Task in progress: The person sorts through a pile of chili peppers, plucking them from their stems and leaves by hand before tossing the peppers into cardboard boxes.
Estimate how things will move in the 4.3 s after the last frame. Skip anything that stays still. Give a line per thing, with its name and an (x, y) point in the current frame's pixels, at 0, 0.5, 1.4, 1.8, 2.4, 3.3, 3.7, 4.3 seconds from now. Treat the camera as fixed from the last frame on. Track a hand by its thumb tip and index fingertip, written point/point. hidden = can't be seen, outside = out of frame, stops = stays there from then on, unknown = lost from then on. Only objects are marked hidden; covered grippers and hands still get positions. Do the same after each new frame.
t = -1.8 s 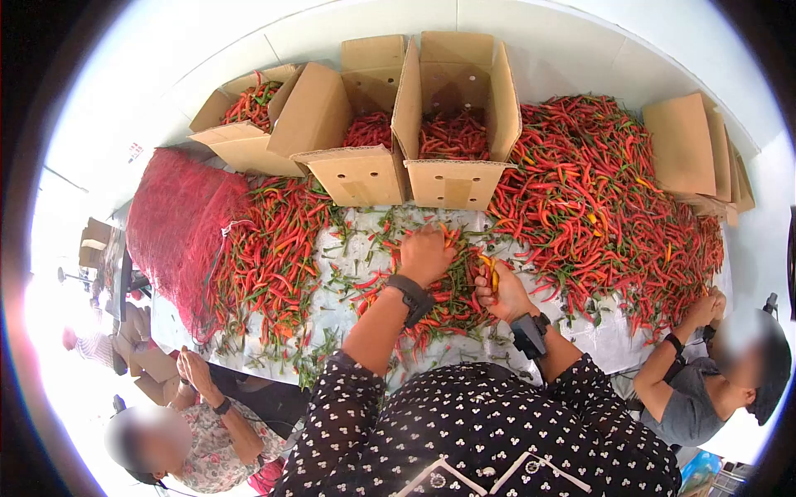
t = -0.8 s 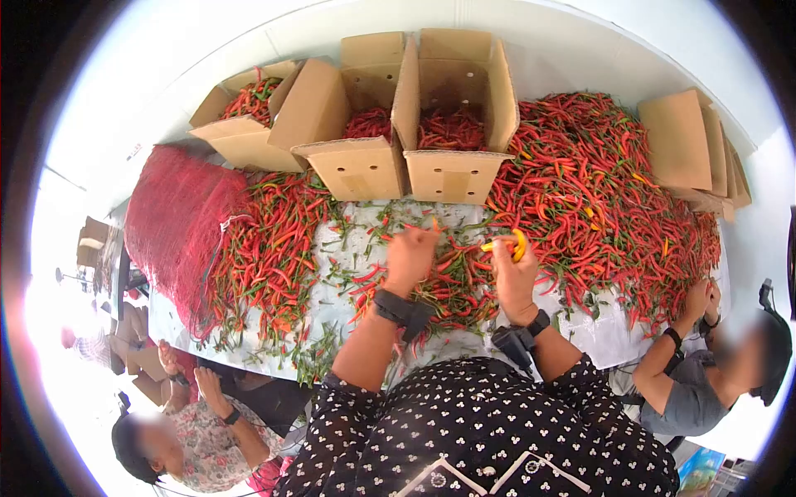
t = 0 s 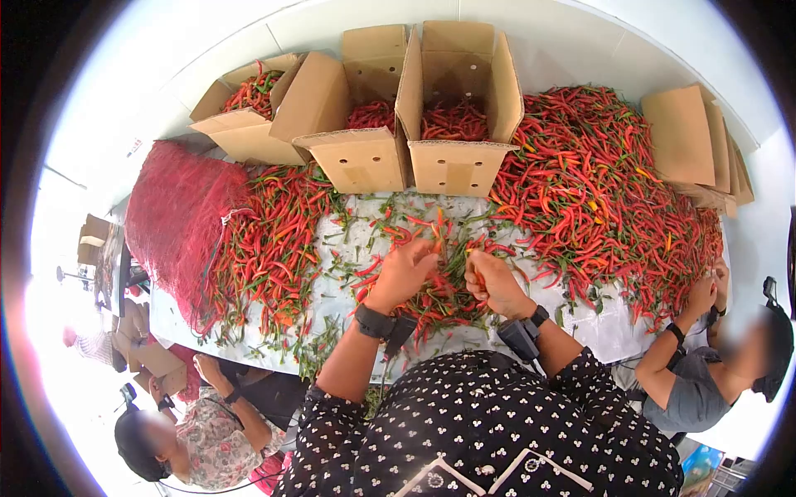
handful of yellow and red chilies: (488, 258) (474, 252) (580, 388) (572, 351) (460, 284) (512, 253) (482, 255) (474, 298)
green chili pepper: hidden hidden hidden hidden hidden (469, 219) (419, 248) (315, 223)
left hand: (434, 262)/(430, 251) (442, 272)/(441, 269) (450, 257)/(447, 253) (453, 254)/(449, 251) (432, 274)/(434, 280) (481, 237)/(482, 232) (440, 253)/(443, 251) (336, 217)/(340, 231)
right hand: (474, 253)/(466, 268) (459, 259)/(460, 263) (572, 398)/(575, 397) (557, 355)/(563, 362) (446, 295)/(455, 303) (496, 258)/(507, 266) (463, 264)/(472, 263) (464, 315)/(469, 307)

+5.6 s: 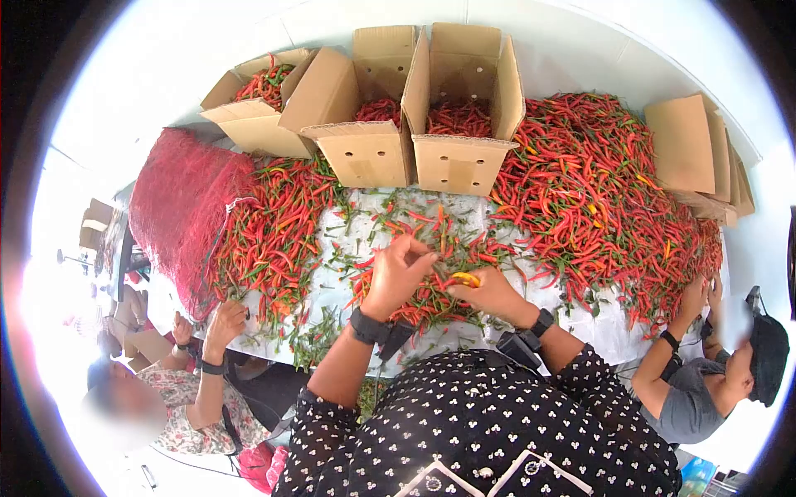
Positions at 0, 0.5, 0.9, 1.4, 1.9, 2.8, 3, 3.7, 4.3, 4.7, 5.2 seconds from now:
handful of yellow and red chilies: (466, 280) (466, 286) (476, 264) (487, 247) (480, 262) (530, 258) (545, 273) (525, 285) (485, 206) (387, 115) (476, 262)
left hand: (432, 256)/(424, 258) (434, 248)/(432, 252) (399, 235)/(407, 238) (411, 249)/(417, 251) (427, 255)/(432, 256) (448, 257)/(445, 254) (450, 261)/(444, 256) (460, 273)/(464, 268) (423, 274)/(420, 278) (355, 247)/(358, 235) (303, 174)/(295, 171)
right hand: (451, 291)/(461, 297) (456, 293)/(463, 293) (466, 279)/(471, 270) (484, 255)/(481, 248) (471, 282)/(474, 278) (519, 263)/(519, 267) (537, 273)/(525, 282) (510, 294)/(511, 281) (469, 210)/(463, 220) (363, 131)/(366, 133) (474, 242)/(458, 257)

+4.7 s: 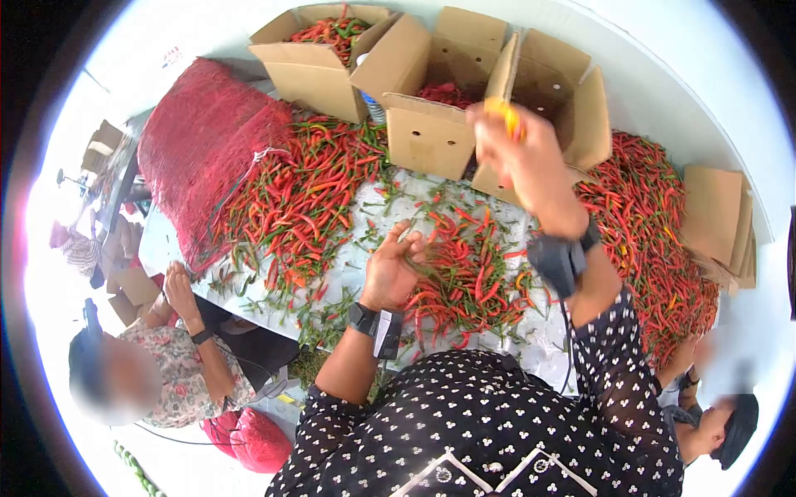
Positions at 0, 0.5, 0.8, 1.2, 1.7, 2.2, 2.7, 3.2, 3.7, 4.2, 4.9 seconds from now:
handful of yellow and red chilies: (506, 117) (523, 278) (512, 280) (521, 280) (573, 116) hidden hidden hidden hidden hidden hidden
left hand: (405, 235)/(409, 223) (353, 140)/(342, 134) (459, 247)/(457, 238) (453, 259)/(445, 250) (428, 286)/(424, 283) (448, 303)/(442, 292) (424, 318)/(427, 314) (423, 256)/(415, 249) (426, 250)/(425, 236) (444, 267)/(445, 269) (411, 255)/(411, 249)
right hand: (479, 125)/(473, 125) (525, 259)/(504, 269) (525, 255)/(497, 265) (527, 263)/(505, 268) (587, 112)/(602, 91) (464, 289)/(462, 285) (455, 321)/(449, 323) (465, 275)/(467, 281) (461, 275)/(462, 282) (462, 277)/(461, 267) (455, 276)/(451, 280)

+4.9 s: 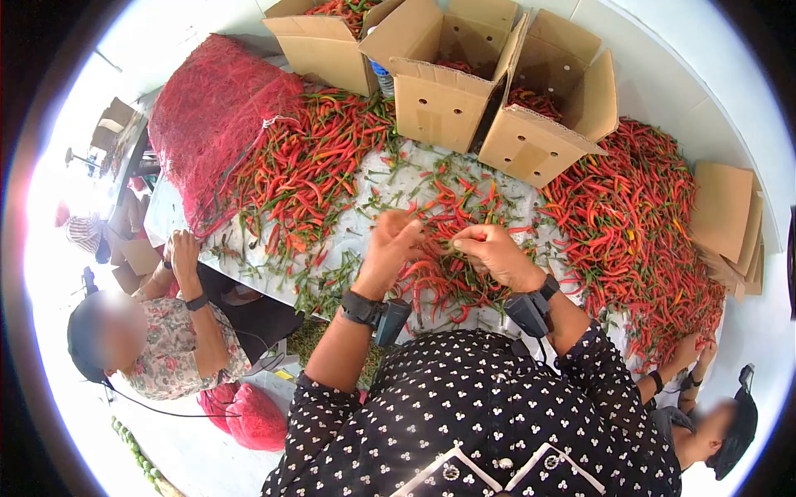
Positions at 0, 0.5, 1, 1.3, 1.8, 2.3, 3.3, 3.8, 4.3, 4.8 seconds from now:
small green chili pepper: hidden hidden hidden hidden hidden (462, 246) (443, 266) hidden hidden hidden
bunch of green and red chilies: hidden hidden hidden hidden hidden hidden hidden hidden (374, 103) (357, 62)
left hand: (413, 219)/(413, 214) (416, 243)/(424, 242) (434, 228)/(437, 227) (434, 231)/(434, 235) (428, 240)/(423, 238) (397, 241)/(404, 239) (437, 271)/(438, 264) (367, 159)/(370, 164) (363, 96)/(373, 92) (359, 64)/(361, 43)
right hand: (456, 242)/(452, 247) (466, 249)/(467, 242) (464, 240)/(464, 234) (454, 247)/(455, 243) (482, 219)/(481, 236) (458, 251)/(458, 242) (451, 250)/(454, 254) (488, 282)/(501, 291) (527, 293)/(533, 302) (522, 322)/(531, 328)

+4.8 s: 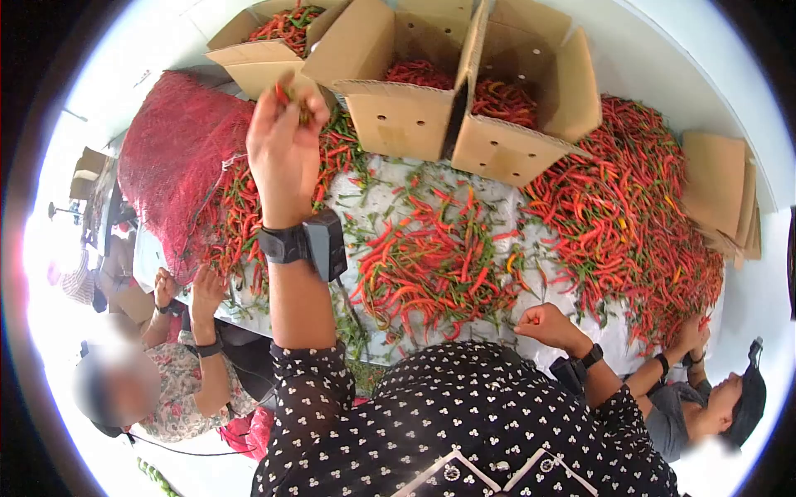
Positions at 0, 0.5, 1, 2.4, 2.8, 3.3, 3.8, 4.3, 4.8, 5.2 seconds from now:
handful of red and orange chilies: (532, 321) (553, 298) (527, 261) (568, 380) (554, 350) (550, 377) (578, 347) (536, 295) (540, 326) (564, 337)
left hand: (295, 103)/(294, 77) (510, 186)/(507, 179) (488, 265)/(485, 252) (497, 315)/(494, 309) (519, 338)/(518, 332) (484, 314)/(478, 311) (519, 289)/(518, 281) (524, 317)/(520, 314) (531, 302)/(530, 301) (537, 273)/(541, 270)
right hand: (516, 331)/(526, 335) (539, 302)/(544, 301) (515, 263)/(510, 262) (563, 384)/(565, 385) (540, 353)/(534, 350) (542, 371)/(545, 370) (569, 346)/(571, 347) (539, 291)/(529, 292) (527, 327)/(523, 331) (568, 330)/(565, 333)

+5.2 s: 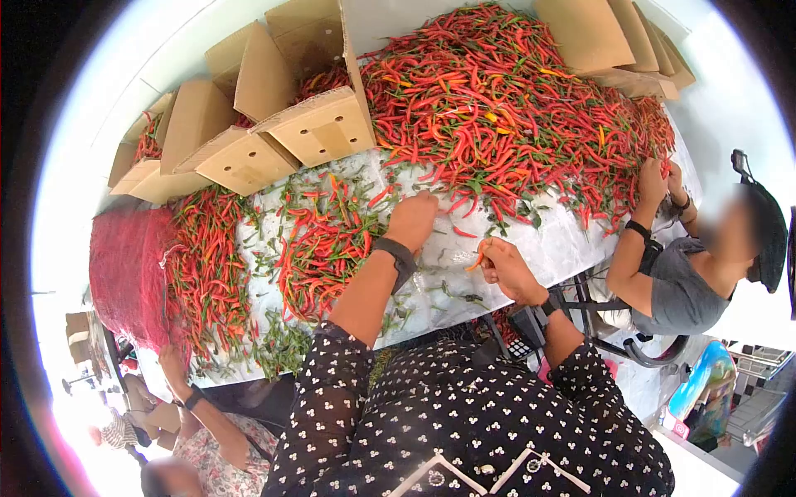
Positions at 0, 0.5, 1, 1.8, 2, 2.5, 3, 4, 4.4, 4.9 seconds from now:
handful of red and orange chilies: (481, 257) (460, 242) (467, 270) (514, 257) (460, 229) (387, 268) (368, 257) (343, 227) (353, 241) (283, 132)
left hand: (426, 212)/(428, 207) (450, 258)/(442, 262) (448, 268)/(445, 267) (375, 344)/(375, 340) (381, 315)/(380, 308) (367, 276)/(371, 281) (260, 300)/(258, 294) (335, 268)/(333, 265) (273, 264)/(270, 261) (286, 271)/(290, 264)
right hand: (482, 248)/(481, 253) (449, 248)/(447, 241) (460, 273)/(458, 269) (503, 261)/(505, 257) (459, 230)/(462, 226) (379, 286)/(380, 284) (353, 257)/(351, 259) (335, 212)/(339, 225) (343, 222)/(333, 239) (273, 121)/(262, 114)

